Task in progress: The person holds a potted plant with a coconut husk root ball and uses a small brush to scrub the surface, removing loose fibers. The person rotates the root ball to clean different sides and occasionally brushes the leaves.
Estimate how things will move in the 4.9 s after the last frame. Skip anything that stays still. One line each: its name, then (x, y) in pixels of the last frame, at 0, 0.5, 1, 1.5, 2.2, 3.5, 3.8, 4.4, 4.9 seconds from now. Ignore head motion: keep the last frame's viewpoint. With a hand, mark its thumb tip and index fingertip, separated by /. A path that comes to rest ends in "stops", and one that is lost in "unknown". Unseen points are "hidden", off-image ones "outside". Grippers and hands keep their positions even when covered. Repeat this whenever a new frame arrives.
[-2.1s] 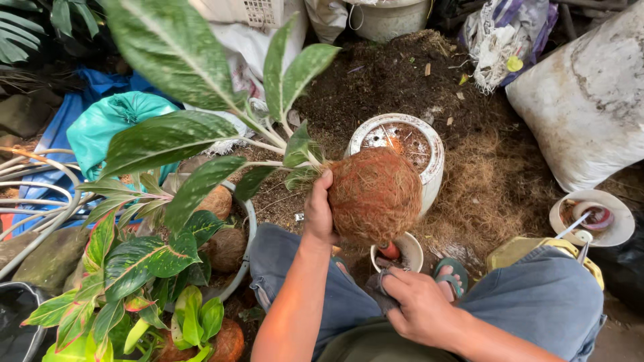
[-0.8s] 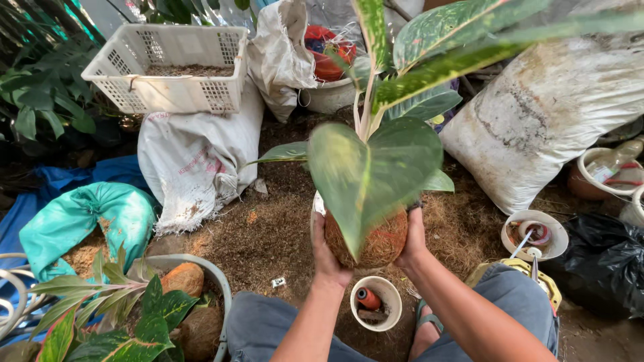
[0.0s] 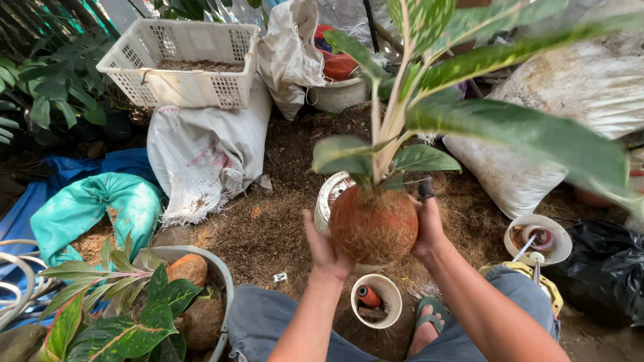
leafy plant with coconut fiber root ball: (373, 221) (370, 229) (383, 234) (387, 220) (389, 220) (376, 211) (374, 212) (366, 230) (356, 204)
left hand: (307, 212)/(350, 197) (321, 224)/(349, 207) (327, 221)/(365, 212) (316, 222)/(357, 205) (330, 215)/(358, 198) (317, 214)/(347, 198) (329, 215)/(358, 200) (315, 224)/(354, 200) (301, 204)/(336, 185)
right hand: (427, 184)/(387, 193) (423, 192)/(392, 195) (422, 195)/(397, 197) (410, 191)/(406, 194) (420, 182)/(401, 184) (405, 204)/(392, 176) (405, 206)/(395, 178) (382, 218)/(375, 200) (407, 188)/(392, 180)

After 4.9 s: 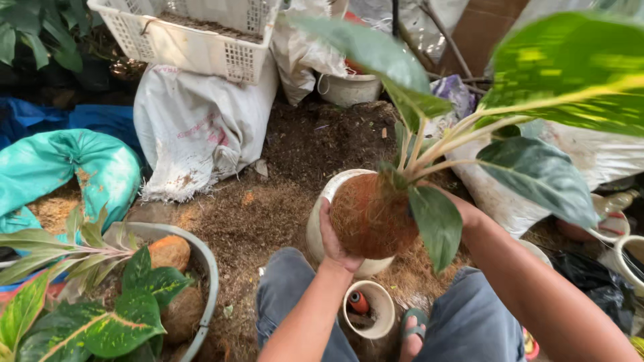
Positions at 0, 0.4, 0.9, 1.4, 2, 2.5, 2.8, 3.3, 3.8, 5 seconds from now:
leafy plant with coconut fiber root ball: (374, 213) (367, 206) (369, 207) (371, 206) (369, 209) (367, 212) (366, 211) (365, 200) (377, 208) (359, 198)
left hand: (321, 206)/(359, 191) (320, 204)/(349, 191) (323, 203)/(351, 190) (321, 205)/(345, 186) (325, 208)/(351, 191) (320, 212)/(346, 192) (320, 214)/(347, 196) (320, 208)/(350, 190) (325, 204)/(360, 188) (316, 205)/(342, 186)
right hand: (425, 204)/(409, 192) (383, 212)/(381, 191) (373, 213)/(378, 191) (392, 212)/(407, 194) (377, 197)/(387, 183) (398, 209)/(392, 200) (406, 203)/(397, 189) (360, 187)/(366, 172) (389, 190)/(386, 177) (364, 199)/(380, 173)

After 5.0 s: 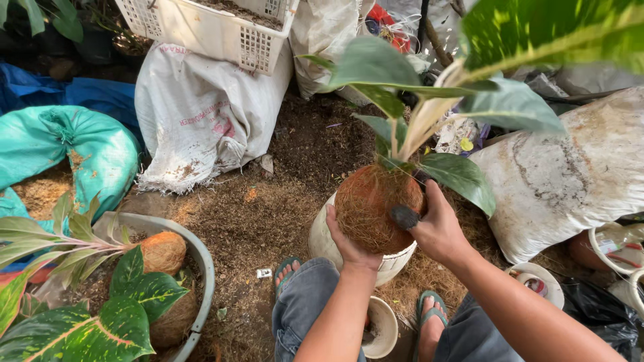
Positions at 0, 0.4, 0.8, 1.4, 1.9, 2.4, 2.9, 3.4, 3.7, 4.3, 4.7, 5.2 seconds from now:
leafy plant with coconut fiber root ball: (378, 207) (375, 210) (371, 206) (376, 209) (387, 220) (415, 222) (424, 217) (419, 202) (416, 209) (433, 221) (433, 225) (420, 208)
left hand: (328, 209)/(357, 189) (323, 208)/(354, 188) (321, 203)/(350, 180) (325, 202)/(356, 182) (336, 209)/(369, 188) (357, 200)/(382, 193) (394, 173)/(397, 167) (368, 182)/(408, 176) (365, 182)/(410, 181) (393, 172)/(400, 165) (430, 197)/(419, 175) (374, 192)/(400, 184)
right hand: (386, 211)/(405, 183) (383, 221)/(404, 201) (459, 227)/(453, 212) (452, 216)/(453, 201) (455, 214)/(436, 194) (469, 199)/(431, 188) (466, 209)/(431, 197) (479, 208)/(449, 192) (470, 196)/(443, 191) (473, 207)/(455, 198) (470, 214)/(441, 207) (468, 206)/(442, 192)

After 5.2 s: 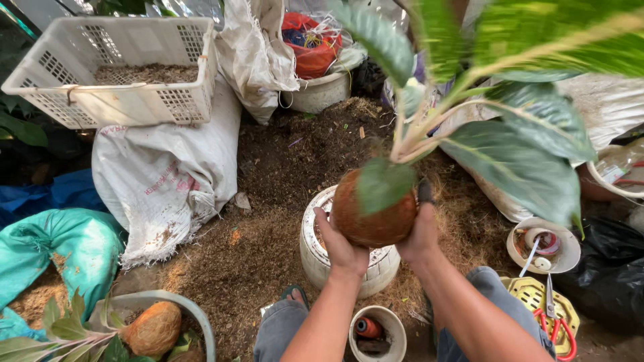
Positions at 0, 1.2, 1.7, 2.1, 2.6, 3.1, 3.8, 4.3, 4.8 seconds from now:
leafy plant with coconut fiber root ball: (374, 207) (385, 207) (377, 207) (377, 211) (356, 206) (371, 213) (380, 212) (376, 212) (372, 210)
left hand: (318, 209)/(348, 190) (328, 222)/(341, 189) (344, 246)/(317, 195) (334, 234)/(320, 184) (294, 206)/(333, 183) (306, 207)/(339, 191) (347, 212)/(334, 189) (343, 208)/(331, 193) (321, 203)/(337, 190)
right hand: (424, 190)/(396, 183) (441, 191)/(412, 182) (430, 191)/(399, 180) (421, 197)/(403, 182) (408, 205)/(407, 189) (424, 186)/(399, 180) (430, 202)/(417, 186) (425, 214)/(420, 194) (423, 202)/(415, 185)

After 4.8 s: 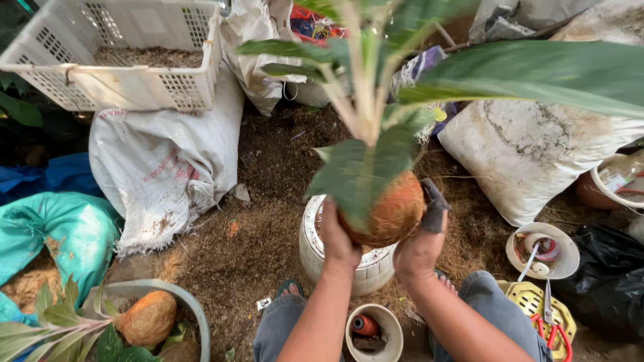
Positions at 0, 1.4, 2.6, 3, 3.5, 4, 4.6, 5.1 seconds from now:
leafy plant with coconut fiber root ball: (381, 207) (374, 223) (377, 222) (383, 211) (376, 212) (398, 215) (392, 238) (398, 224)
left hand: (330, 198)/(346, 185) (324, 199)/(350, 183) (312, 195)/(357, 185) (318, 202)/(344, 180) (323, 211)/(348, 188) (343, 217)/(353, 185) (377, 180)/(374, 184) (380, 174)/(375, 173)
right hand: (435, 202)/(427, 184) (418, 203)/(404, 178) (420, 194)/(406, 187) (430, 191)/(407, 184) (438, 190)/(407, 176) (450, 194)/(418, 184) (424, 200)/(400, 191) (433, 197)/(407, 184)

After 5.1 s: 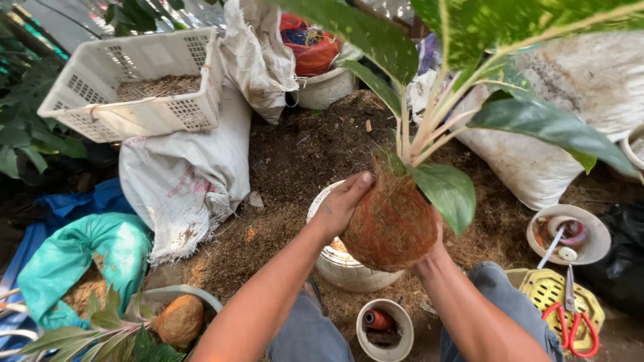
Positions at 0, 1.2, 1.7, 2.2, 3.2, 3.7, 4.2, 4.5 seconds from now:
leafy plant with coconut fiber root ball: (390, 222) (386, 220) (365, 204) (365, 215) (338, 213) (354, 205) (385, 204) (372, 205)
left hand: (363, 176)/(366, 175) (331, 201)/(365, 188) (304, 211)/(342, 181) (310, 205)/(352, 183) (298, 211)/(325, 186) (305, 217)/(328, 188) (333, 194)/(358, 181) (329, 200)/(344, 187)
right hand: (423, 192)/(398, 183) (446, 163)/(410, 159) (415, 182)/(394, 171) (371, 197)/(368, 177) (343, 250)/(369, 175) (426, 191)/(383, 176) (436, 176)/(396, 175) (426, 187)/(399, 182)

